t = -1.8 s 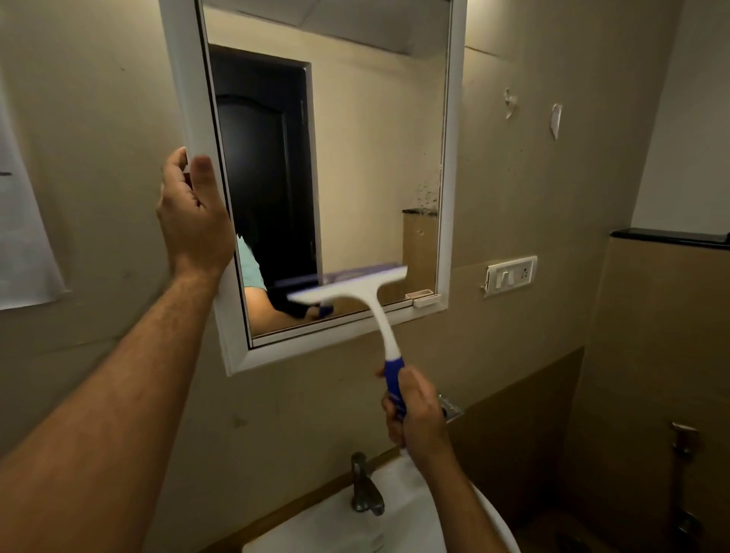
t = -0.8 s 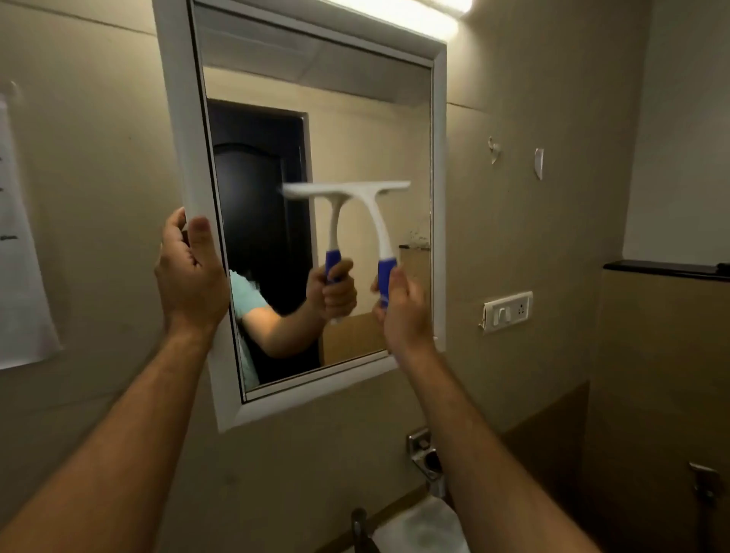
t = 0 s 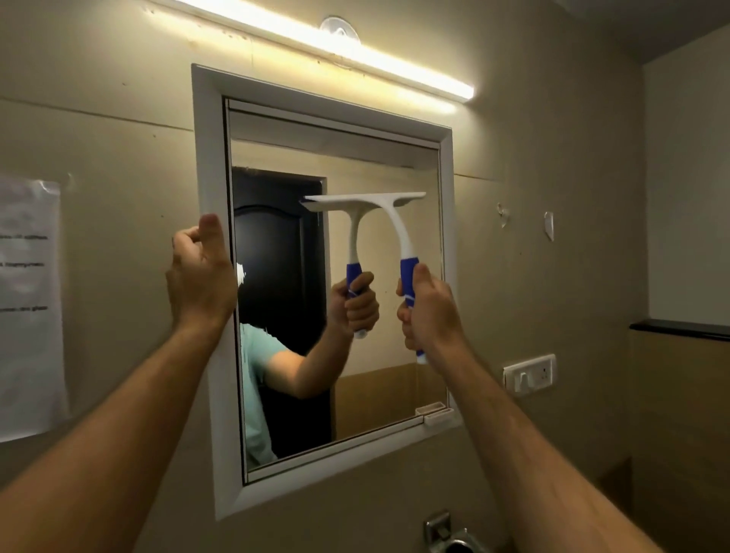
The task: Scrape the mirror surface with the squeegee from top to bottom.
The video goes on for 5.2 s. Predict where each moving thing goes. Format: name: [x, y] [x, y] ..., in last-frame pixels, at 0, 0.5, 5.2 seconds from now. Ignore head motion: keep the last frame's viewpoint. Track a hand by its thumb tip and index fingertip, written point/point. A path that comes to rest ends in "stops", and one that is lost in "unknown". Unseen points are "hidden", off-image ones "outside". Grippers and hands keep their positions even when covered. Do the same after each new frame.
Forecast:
white squeegee with blue handle: [405, 241] [399, 258] [417, 210]
right hand: [420, 261]/[398, 287] [413, 280]/[387, 304] [426, 243]/[408, 260]

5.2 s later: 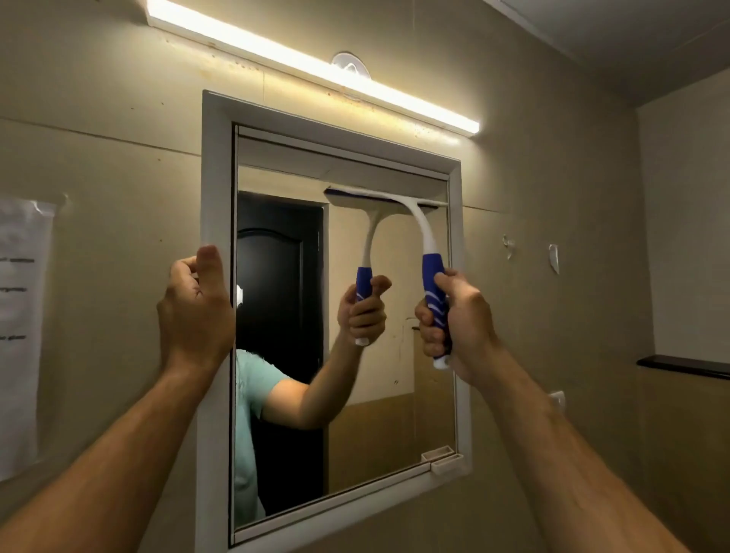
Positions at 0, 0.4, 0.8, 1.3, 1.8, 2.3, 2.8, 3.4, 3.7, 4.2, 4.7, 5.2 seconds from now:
white squeegee with blue handle: [429, 242] [430, 311] [437, 285] [445, 286] [446, 322] [442, 360] [445, 420] [439, 444] [428, 391] [441, 429] [452, 453] [451, 472]
right hand: [438, 276]/[419, 293] [448, 361]/[426, 357] [459, 335]/[449, 302] [466, 334]/[458, 302] [465, 371]/[455, 335] [447, 400]/[449, 365] [454, 471]/[453, 430] [459, 507]/[451, 459] [447, 444]/[436, 406] [460, 482]/[449, 439] [474, 510]/[462, 468] [474, 533]/[464, 487]

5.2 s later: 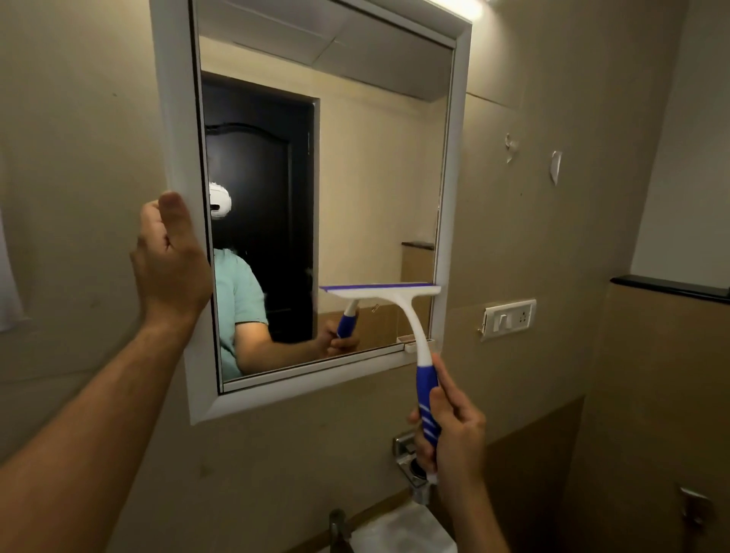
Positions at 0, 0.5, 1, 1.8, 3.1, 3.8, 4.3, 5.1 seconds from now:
white squeegee with blue handle: [421, 344] [418, 343] [424, 315] [422, 376] [449, 224] [437, 94] [397, 127] [326, 147]
left hand: [163, 195]/[188, 221] [165, 214]/[189, 240] [162, 215]/[184, 241] [166, 216]/[188, 249] [154, 103]/[165, 138] [142, 61]/[164, 100] [142, 65]/[174, 112] [151, 56]/[176, 100]
right hand: [435, 390]/[431, 357] [428, 391]/[424, 359] [431, 356]/[430, 330] [436, 411]/[432, 388] [468, 255]/[462, 231] [452, 130]/[450, 97] [404, 165]/[399, 126] [336, 192]/[326, 133]

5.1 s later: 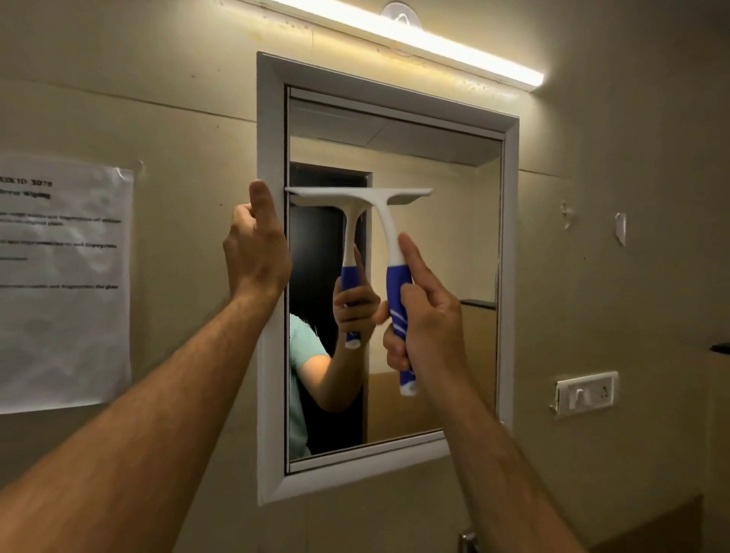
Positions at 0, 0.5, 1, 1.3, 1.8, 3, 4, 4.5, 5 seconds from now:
white squeegee with blue handle: [392, 245] [398, 266] [402, 236] [382, 203] [394, 181] [394, 359] [392, 436] [392, 484] [392, 504]
left hand: [255, 184]/[268, 210] [250, 187]/[252, 191] [246, 189]/[254, 201] [247, 189]/[257, 199] [248, 189]/[268, 218] [245, 256]/[254, 261] [243, 294]/[268, 315] [244, 293]/[265, 318] [244, 295]/[265, 321]
right hand: [401, 283]/[393, 234] [408, 294]/[402, 257] [413, 276]/[408, 230] [392, 240]/[387, 195] [401, 215]/[397, 173] [407, 407]/[401, 364] [402, 475]/[398, 425] [402, 522]/[396, 475] [401, 548]/[396, 496]

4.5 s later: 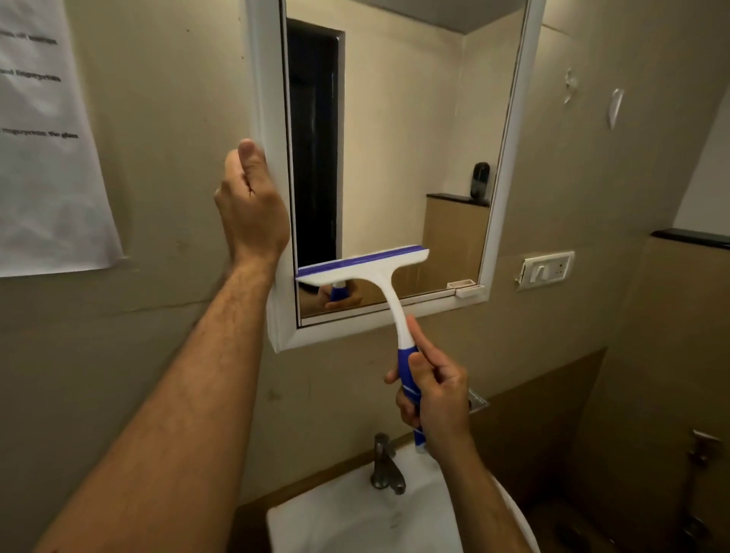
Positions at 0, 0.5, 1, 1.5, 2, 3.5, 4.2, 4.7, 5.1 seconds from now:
white squeegee with blue handle: [401, 326] [400, 342] [406, 309] [449, 250] [508, 227] [541, 48] [528, 17] [523, 91] [498, 185]
left hand: [243, 144]/[270, 174] [244, 147]/[271, 178] [244, 147]/[269, 179] [249, 144]/[271, 176] [250, 145]/[265, 176] [255, 63]/[264, 113] [256, 63]/[265, 110] [255, 68]/[265, 114] [253, 70]/[265, 116]
right hand: [411, 352]/[405, 319] [409, 371]/[403, 336] [415, 339]/[411, 304] [455, 276]/[454, 245] [519, 248]/[514, 223] [561, 69]/[552, 38] [544, 43]/[533, 16] [535, 116]/[529, 85] [508, 205]/[503, 178]

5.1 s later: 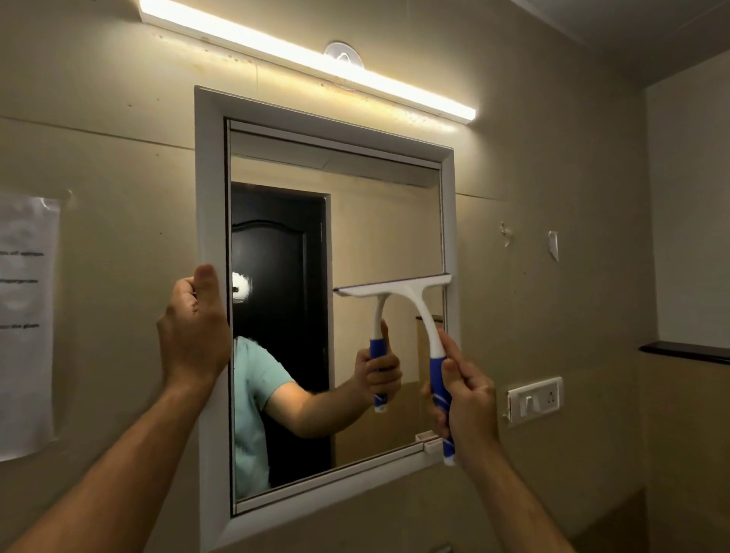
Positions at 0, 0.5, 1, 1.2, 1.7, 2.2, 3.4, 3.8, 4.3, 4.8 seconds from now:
white squeegee with blue handle: [435, 339] [437, 385] [450, 373] [453, 373] [447, 404] [440, 442] [338, 485] [348, 518] outside [398, 542]
left hand: [195, 268]/[210, 296] [194, 299]/[210, 314] [194, 307]/[210, 322] [194, 308]/[211, 325] [193, 345]/[211, 347] [183, 376]/[208, 369] [190, 380]/[196, 361] [192, 380]/[218, 386] [190, 378]/[202, 364] [191, 382]/[220, 386]
right hand: [445, 358]/[439, 330] [452, 411]/[441, 382] [466, 394]/[454, 369] [469, 391]/[457, 367] [463, 429]/[449, 403] [454, 470]/[443, 441] [347, 517]/[348, 482] outside/[359, 512] outside outside/[405, 542]

